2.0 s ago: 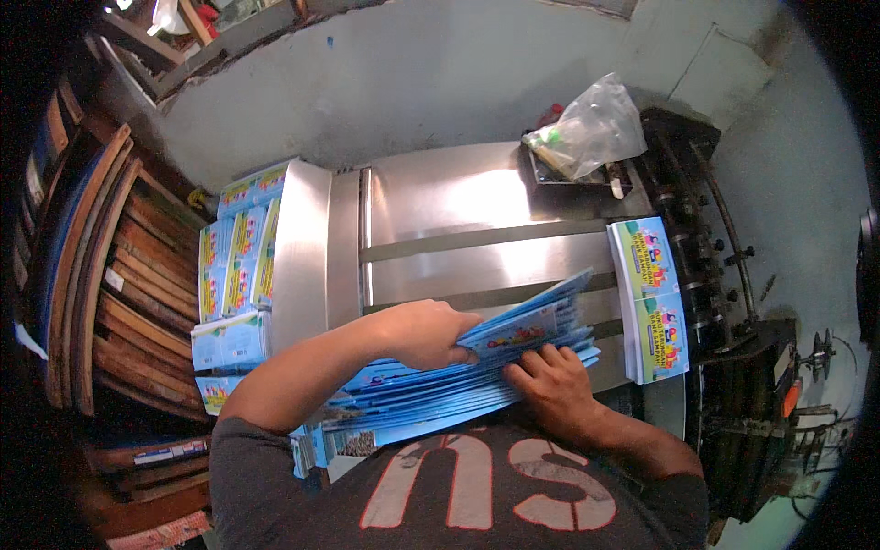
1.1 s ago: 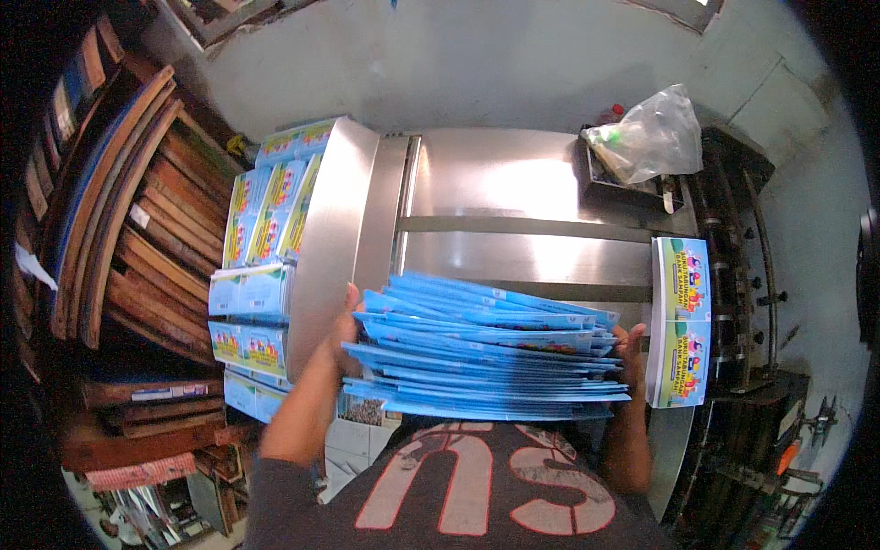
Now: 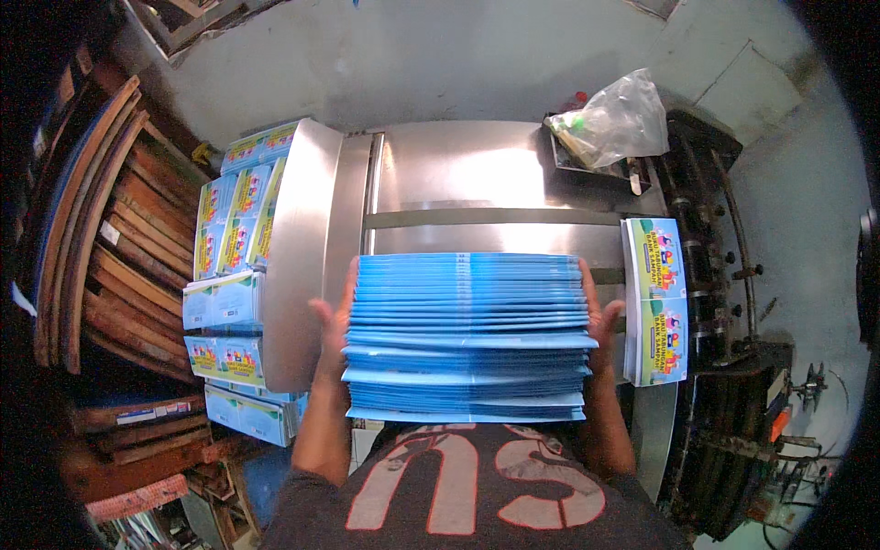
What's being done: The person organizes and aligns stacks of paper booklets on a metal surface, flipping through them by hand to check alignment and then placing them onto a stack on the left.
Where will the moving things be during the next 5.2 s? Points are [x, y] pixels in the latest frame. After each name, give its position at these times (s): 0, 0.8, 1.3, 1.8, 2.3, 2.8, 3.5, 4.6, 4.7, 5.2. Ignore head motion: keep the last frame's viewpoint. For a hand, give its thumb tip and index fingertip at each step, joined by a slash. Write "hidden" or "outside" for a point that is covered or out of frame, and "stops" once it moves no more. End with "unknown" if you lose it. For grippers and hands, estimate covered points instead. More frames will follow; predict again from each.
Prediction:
stack of blue booklets: [467, 334] [470, 344] [480, 319] [478, 326] [481, 331] [476, 334] [489, 339] [513, 357] [521, 356] [477, 322]
orange-handled pliers: hidden hidden hidden hidden hidden hidden hidden [626, 528] [626, 528] [597, 495]
left hand: [306, 303]/[360, 264] [309, 341]/[357, 304] [337, 278]/[381, 283] [357, 293]/[386, 295] [356, 304]/[383, 301] [360, 305]/[384, 302] [429, 339]/[392, 316] [466, 336]/[487, 311] [463, 331]/[485, 308] [437, 326]/[457, 295]
right hand: [627, 307]/[578, 262] [629, 338]/[581, 291] [406, 412]/[383, 351] [450, 380]/[458, 316] [573, 338]/[579, 319] [563, 342]/[577, 328] [555, 357]/[559, 346] [568, 328]/[574, 321] [588, 336]/[595, 330] [572, 481]/[585, 491]

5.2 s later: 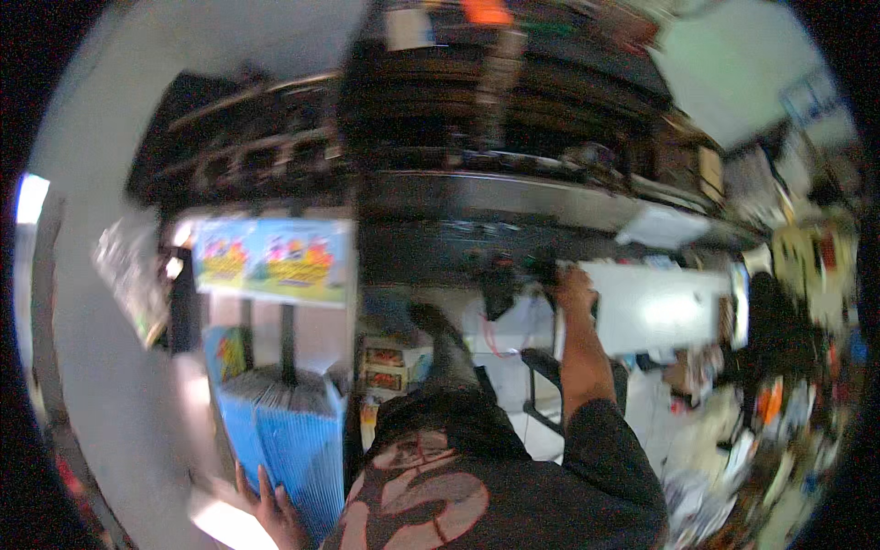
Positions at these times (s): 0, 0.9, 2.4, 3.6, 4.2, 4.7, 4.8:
orange-handled pliers: [521, 344] [459, 356] [261, 414] [262, 378] [220, 380] stops
left hand: [284, 488]/[261, 466] [291, 476]/[268, 454] [299, 475]/[282, 457] [285, 475]/[261, 452] [266, 463]/[220, 443] [282, 469]/[234, 454] [283, 466]/[234, 449]
right hand: [550, 287]/[570, 268] [468, 343]/[473, 331] [323, 378]/[299, 376] [306, 382]/[281, 358] outside unknown

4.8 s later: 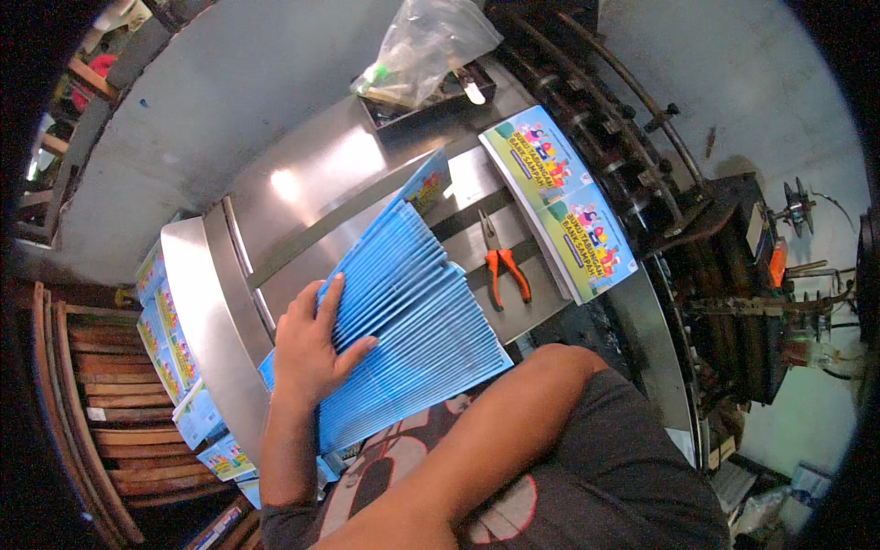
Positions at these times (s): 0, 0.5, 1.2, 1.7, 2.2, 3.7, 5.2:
stack of blue booklets: [401, 327] [405, 326] [408, 326] [382, 327] [383, 332] [373, 352] [361, 343]
colorful printed booklet: hidden hidden hidden hidden [399, 297] [260, 242] [260, 242]
left hand: [379, 343]/[338, 277] [381, 344]/[343, 279] [379, 347]/[341, 282] [373, 331]/[337, 271] [365, 332]/[331, 264] [238, 379]/[270, 342] [245, 351]/[282, 344]

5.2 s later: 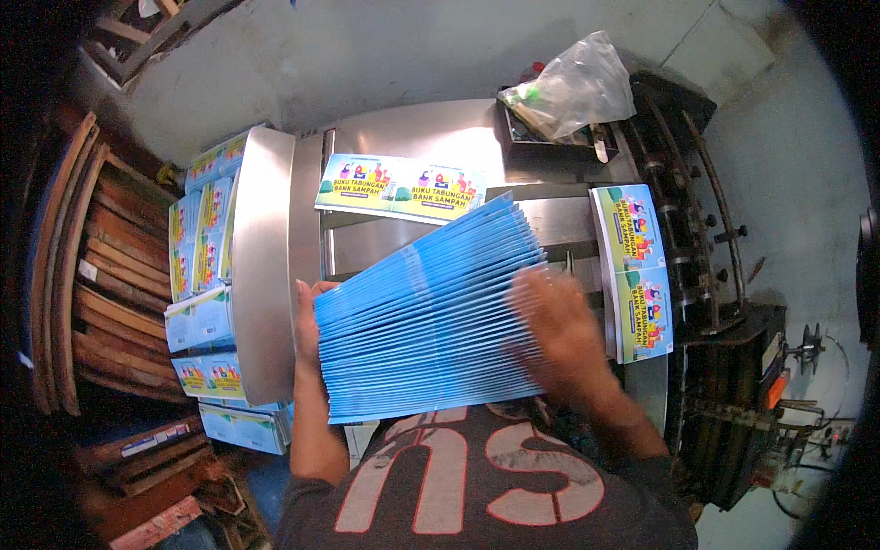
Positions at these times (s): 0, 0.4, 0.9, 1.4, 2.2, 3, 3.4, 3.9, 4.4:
stack of blue booklets: [433, 323] [430, 294] [448, 338] [439, 346] [440, 342] [441, 329] [439, 336] [438, 326] [447, 318]
colorful printed booklet: hidden hidden hidden hidden hidden [438, 336] [391, 149] [389, 196] [389, 196]
left hand: [297, 282]/[339, 292] [295, 269]/[335, 284] [294, 325]/[341, 318] [278, 346]/[314, 307] [319, 348]/[332, 324] [327, 352]/[336, 323] [331, 354]/[341, 320] [332, 352]/[337, 318] [326, 337]/[340, 312]
right hand: [509, 341]/[511, 294] [458, 390]/[451, 327] [572, 248]/[515, 234] [588, 299]/[539, 268] [534, 325]/[538, 269] [538, 319]/[544, 314] [498, 106]/[497, 107] [564, 269]/[566, 242] [545, 394]/[553, 363]

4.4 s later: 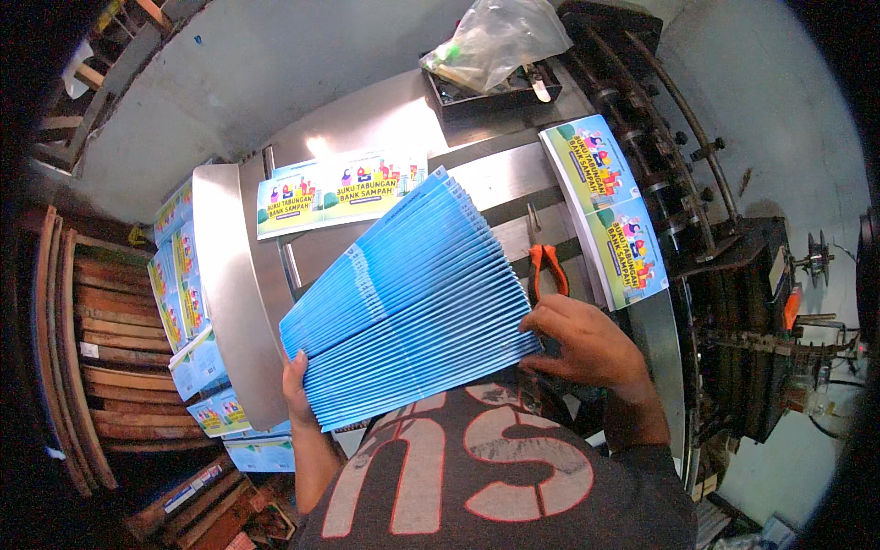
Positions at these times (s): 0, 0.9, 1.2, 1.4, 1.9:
stack of blue booklets: [410, 305] [399, 309] [402, 318] stops
left hand: [303, 353]/[313, 324] [303, 354]/[310, 326] [314, 373]/[308, 335] stops
right hand: [530, 362]/[530, 328] [520, 351]/[497, 297] [501, 371]/[490, 290] [492, 359]/[496, 280] [510, 334]/[494, 306]

